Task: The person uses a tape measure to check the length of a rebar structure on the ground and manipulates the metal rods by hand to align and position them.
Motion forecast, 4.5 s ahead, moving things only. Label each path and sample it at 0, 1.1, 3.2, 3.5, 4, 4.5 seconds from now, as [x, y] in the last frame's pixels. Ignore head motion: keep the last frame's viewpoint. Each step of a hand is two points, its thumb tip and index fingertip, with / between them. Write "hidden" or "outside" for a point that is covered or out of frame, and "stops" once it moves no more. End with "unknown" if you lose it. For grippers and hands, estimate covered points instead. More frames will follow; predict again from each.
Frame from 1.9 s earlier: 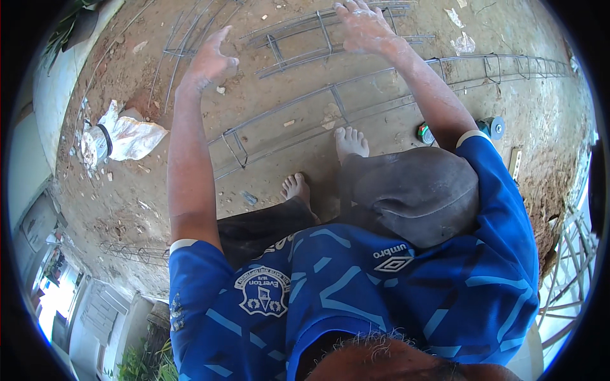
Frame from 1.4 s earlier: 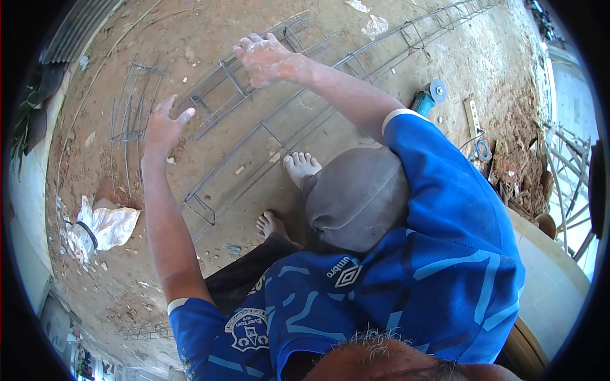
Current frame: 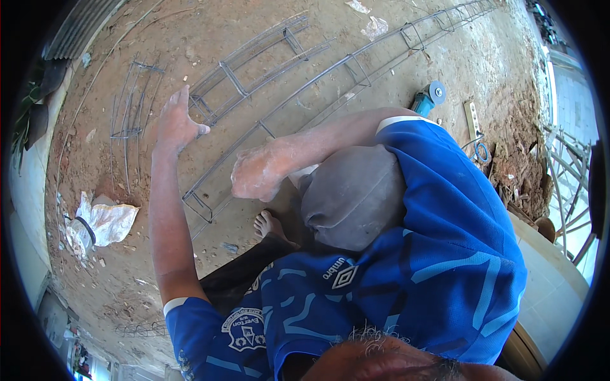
short rebar cage: [132, 119] [132, 119] [151, 118] [151, 129] [143, 114] [148, 92]
medium-length rebar cage: [248, 71] [248, 71] [237, 69] [232, 70] [234, 57] [210, 25]
left hand: [204, 128]/[185, 86] [139, 220]/[125, 213] [136, 133]/[134, 130] [135, 143]/[130, 142] [133, 130]/[133, 128] [128, 80]/[131, 81]
right hand: [268, 190]/[260, 184] [256, 76]/[250, 62] [266, 64]/[268, 63] [263, 63]/[264, 61] [261, 51]/[267, 49] [206, 28]/[212, 30]

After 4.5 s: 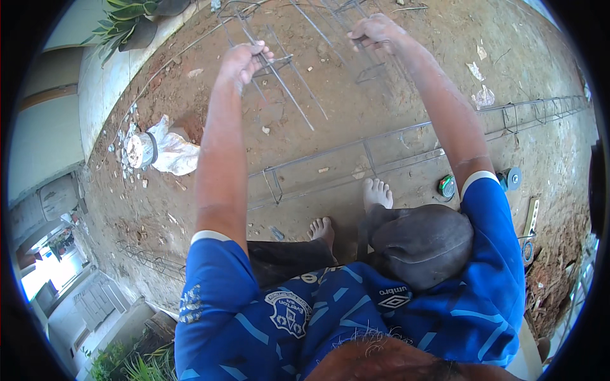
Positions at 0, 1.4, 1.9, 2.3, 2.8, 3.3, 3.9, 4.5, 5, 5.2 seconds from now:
short rebar cage: [270, 62] [298, 86] [300, 89] [299, 92] [277, 84] [230, 69] [141, 121] [276, 34] [340, 29] [325, 29]
medium-length rebar cage: [353, 33] [330, 81] [332, 83] [328, 83] [316, 82] [261, 60] [164, 105] [282, 56] [333, 52] [323, 57]
left hand: [262, 42]/[263, 44] [302, 59]/[304, 61] [303, 49]/[303, 56] [312, 52]/[310, 55] [293, 65]/[296, 66] [229, 39]/[231, 39] [140, 116]/[146, 104] [274, 43]/[275, 32] [332, 43]/[330, 33] [324, 44]/[322, 34]
right hand: [351, 35]/[355, 39] [316, 80]/[318, 80] [320, 76]/[320, 76] [316, 76]/[322, 76] [311, 84]/[312, 84] [317, 117]/[311, 101] [378, 103]/[374, 93] [431, 127]/[428, 118] [495, 221]/[495, 221] [486, 196]/[487, 197]

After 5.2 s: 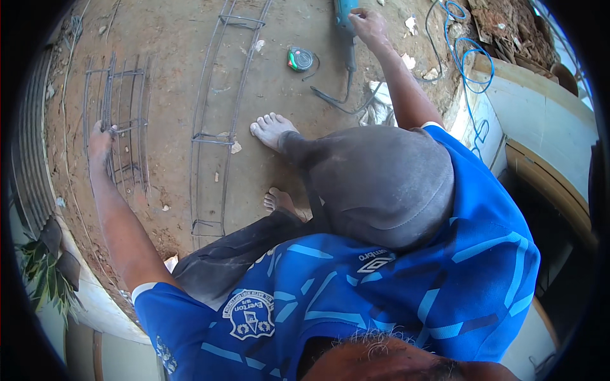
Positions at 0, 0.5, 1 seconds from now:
short rebar cage: [100, 119] [112, 132] [110, 131]
right hand: [353, 20]/[357, 17] [272, 99]/[267, 88] [266, 130]/[266, 124]

